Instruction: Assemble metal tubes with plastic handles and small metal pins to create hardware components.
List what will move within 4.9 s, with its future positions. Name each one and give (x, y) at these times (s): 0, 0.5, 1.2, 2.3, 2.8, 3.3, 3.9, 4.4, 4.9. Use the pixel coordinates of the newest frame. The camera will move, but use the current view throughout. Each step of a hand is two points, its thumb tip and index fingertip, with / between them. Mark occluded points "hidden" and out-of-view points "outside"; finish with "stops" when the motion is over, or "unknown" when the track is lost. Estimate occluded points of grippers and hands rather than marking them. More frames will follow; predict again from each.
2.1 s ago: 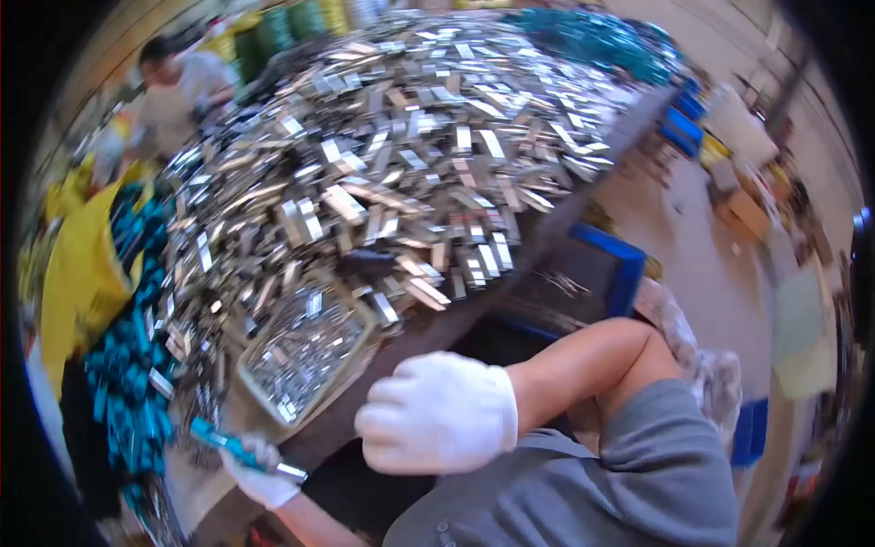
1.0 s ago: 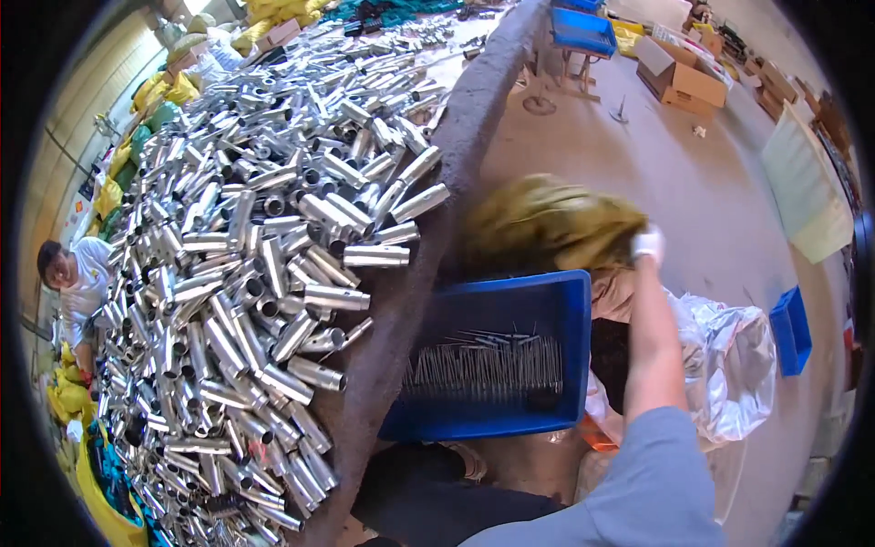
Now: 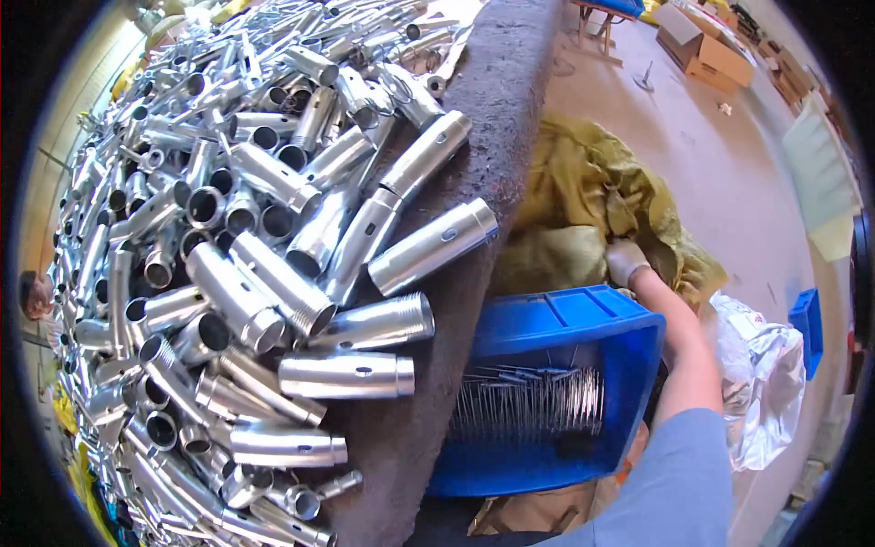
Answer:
olive woven sack: (595, 212) (617, 224) (604, 232) (594, 238) (602, 237) (587, 234) (587, 234) (587, 234) hidden
smooth black sleeve: hidden hidden hidden hidden hidden hidden (132, 533) outside outside
smooth black sleeve: hidden hidden hidden hidden hidden hidden (89, 482) (97, 414) (108, 463)
left hand: outside outside/(194, 546) (181, 538)/(186, 532) (184, 533)/(188, 525) (193, 538)/(196, 529) outside outside outside outside
right hand: (610, 269)/(609, 265) (585, 296)/(578, 280) (595, 317)/(591, 301) (600, 326)/(598, 309) (595, 313)/(594, 295) (632, 255)/(629, 250) (139, 536)/(130, 538) (99, 427)/(81, 408) outside

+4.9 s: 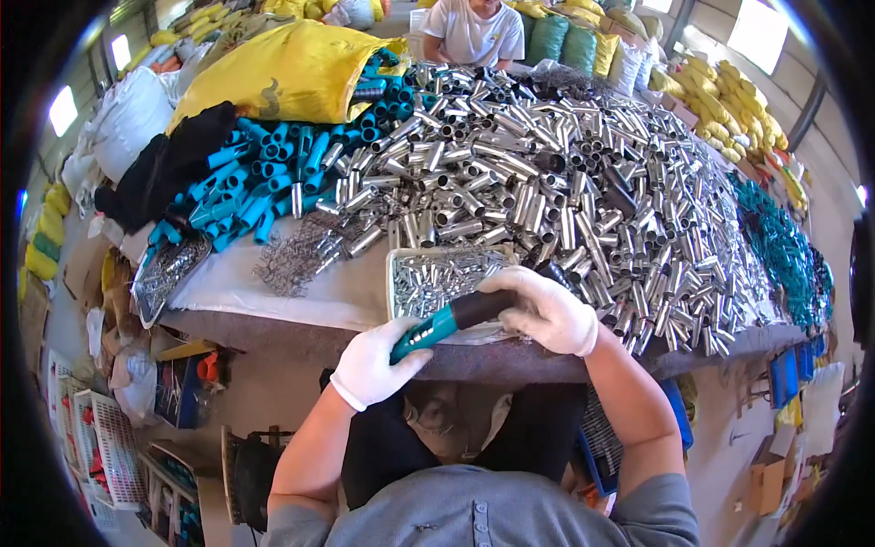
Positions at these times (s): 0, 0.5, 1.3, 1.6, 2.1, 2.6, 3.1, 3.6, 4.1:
teal plastic tube with metal end: (424, 334) (383, 339) (393, 327) (373, 283) (379, 257) (376, 242) (402, 425) (403, 429) (404, 433)
smooth black sleeve: (481, 306) (405, 322) (417, 309) (388, 263) (364, 260) (365, 249) (429, 421) (455, 479) (430, 422)
teal pistol-grip handle: hidden hidden hidden hidden hidden (447, 163) (514, 397) (494, 467) (494, 406)
left hand: (429, 357)/(418, 326) (411, 355)/(391, 292) (427, 349)/(411, 299) (407, 288)/(390, 251) (380, 273)/(364, 238) (377, 261)/(354, 233) (423, 434)/(419, 400) (445, 501)/(459, 481) (421, 439)/(412, 412)
right hand: (505, 320)/(484, 286) (418, 315)/(410, 306) (451, 298)/(440, 285) (412, 249)/(409, 234) (373, 101)/(368, 82) (444, 187)/(450, 164) (521, 425)/(516, 399) (509, 457)/(496, 451) (498, 416)/(486, 387)

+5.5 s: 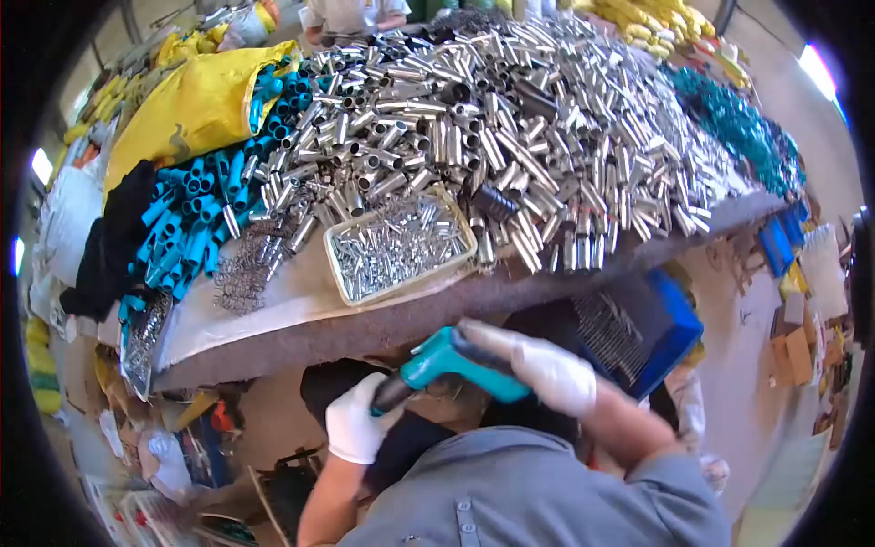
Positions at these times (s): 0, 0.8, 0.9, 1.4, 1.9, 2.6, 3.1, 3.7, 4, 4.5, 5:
teal plastic tube with metal end: hidden (303, 325) (287, 326) (350, 340) (376, 356) (428, 368) (417, 368) (417, 382) (424, 382) (437, 392) (443, 396)
smooth black sleeve: (391, 392) (374, 353) (342, 364) (378, 387) (391, 400) (404, 402) (414, 403) (410, 417) hidden hidden hidden
teal pistol-grip handle: (458, 361) (442, 372) (404, 392) (406, 422) (403, 430) (407, 428) (410, 426) (403, 441) (367, 403) (362, 414) (365, 419)
stepped metal nozzle tube: hidden hidden hidden hidden (417, 141) (470, 319) (418, 310) (428, 324) (461, 347) (506, 339) (512, 348)
ribbed black sleeve: (495, 204) (495, 204) (495, 204) (495, 204) (495, 204) (495, 204) (485, 195) (487, 185) (478, 314) (481, 362) (486, 368)
left hand: (416, 405)/(401, 385) (293, 341)/(279, 303) (272, 326)/(290, 299) (333, 341)/(353, 323) (362, 354)/(385, 333) (431, 379)/(453, 360) (414, 356)/(432, 341) (421, 370)/(435, 353) (442, 384)/(448, 365) (457, 397)/(455, 377) (463, 399)/(461, 383)
right hand: (517, 348)/(477, 316) (434, 415)/(411, 347) (446, 391)/(394, 339) (404, 197)/(390, 202) (428, 139)/(427, 128) (471, 345)/(456, 320) (493, 214)/(491, 180) (494, 204)/(488, 168) (511, 318)/(479, 300) (506, 329)/(478, 292) (501, 342)/(469, 289)

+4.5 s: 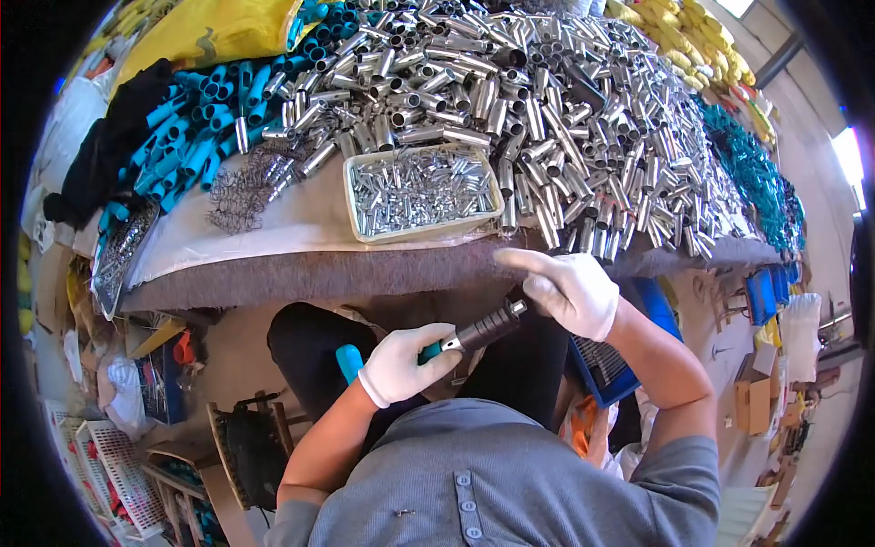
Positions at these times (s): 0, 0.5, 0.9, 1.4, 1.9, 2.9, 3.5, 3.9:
teal plastic tube with metal end: (435, 351) (439, 357) (442, 359) (433, 369) (418, 360) hidden hidden hidden
teal pistol-grip handle: (350, 362) (352, 369) (364, 370) (339, 378) (314, 386) (469, 381) (419, 350) hidden
stepped metal nozzle tube: (515, 309) (519, 320) (523, 322) (517, 332) (500, 310) hidden hidden hidden
ribbed black sleeve: (485, 328) (490, 335) (492, 340) (480, 356) (464, 337) (425, 347) hidden hidden
left hand: (456, 360)/(455, 339) (461, 363)/(459, 346) (465, 369)/(464, 358) (455, 378)/(453, 377) (443, 364)/(429, 343) (439, 347)/(441, 356) (422, 322)/(422, 319) (444, 324)/(435, 321)
right hand: (525, 297)/(505, 253) (514, 310)/(496, 249) (522, 380)/(487, 260) (490, 372)/(477, 316) (485, 343)/(490, 308) (467, 391)/(466, 366) (428, 353)/(437, 343) (444, 361)/(449, 344)

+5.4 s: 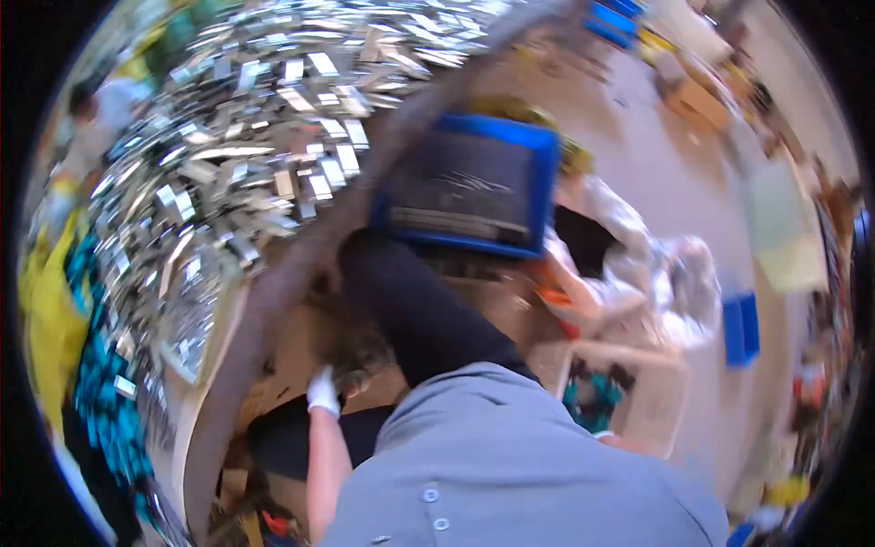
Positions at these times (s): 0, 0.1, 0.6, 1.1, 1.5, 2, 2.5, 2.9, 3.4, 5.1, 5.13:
short metal tube: hidden hidden hidden hidden (193, 251) (154, 300) (170, 294) (194, 338) (239, 390) (325, 378) (328, 377)
slim slotted metal piece: hidden hidden hidden hidden hidden hidden outside (196, 319) (234, 352) (320, 327) (326, 328)
left hand: (327, 375)/(330, 368) (329, 358)/(335, 354) (188, 359)/(185, 345) (201, 256)/(190, 239) (194, 265)/(184, 252) (146, 299)/(160, 292) (159, 308)/(164, 281) (194, 344)/(186, 319) (244, 386)/(240, 380) (309, 349)/(324, 337) (313, 352)/(329, 340)
right hand: (582, 427)/(586, 424) (576, 422)/(580, 420) (288, 225)/(288, 218) (284, 25)/(284, 19) (279, 7)/outside outside outside (209, 317)/(187, 309) (247, 365)/(235, 343) (371, 253)/(367, 249) (389, 238)/(387, 235)

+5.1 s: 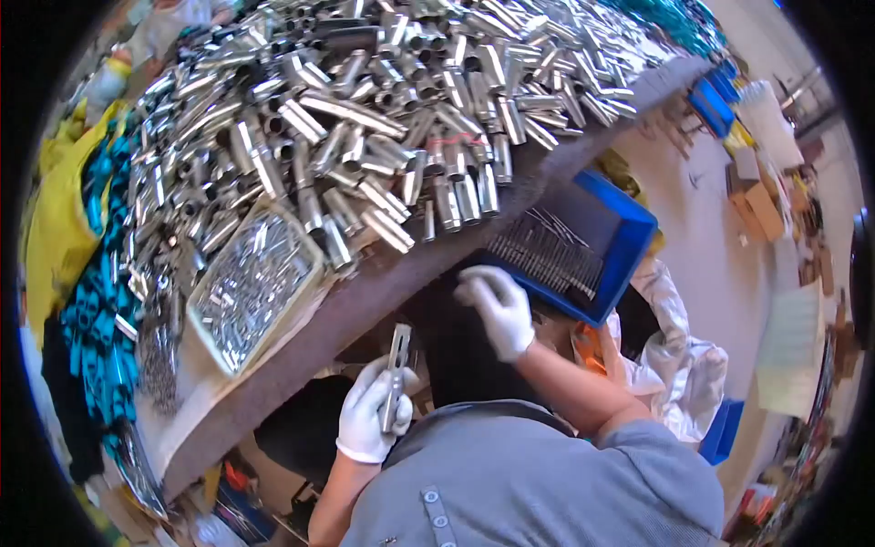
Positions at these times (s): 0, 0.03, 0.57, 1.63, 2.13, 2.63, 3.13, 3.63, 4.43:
short metal tube: (391, 405) (392, 403) (377, 394) (380, 375) (387, 389) (397, 395) (380, 399) (368, 392) hidden
slim slotted metal piece: (399, 350) (403, 351) (379, 353) (362, 423) hidden hidden hidden (356, 444) hidden
thin metal rod: hidden hidden hidden (443, 324) (411, 352) (417, 358) (391, 370) hidden hidden
left hand: (384, 373)/(398, 360) (384, 374)/(400, 362) (371, 371)/(379, 352) (359, 399)/(379, 373) (369, 410)/(384, 382) (383, 417)/(399, 384) (363, 421)/(391, 385) (356, 422)/(371, 390) (290, 441)/(283, 408)
right hand: (471, 285)/(465, 277) (489, 272)/(485, 266) (474, 236)/(474, 237) (482, 308)/(470, 292) (415, 373)/(405, 356) (421, 385)/(408, 371) (391, 362)/(388, 359) (369, 366)/(366, 366) (198, 244)/(196, 219)

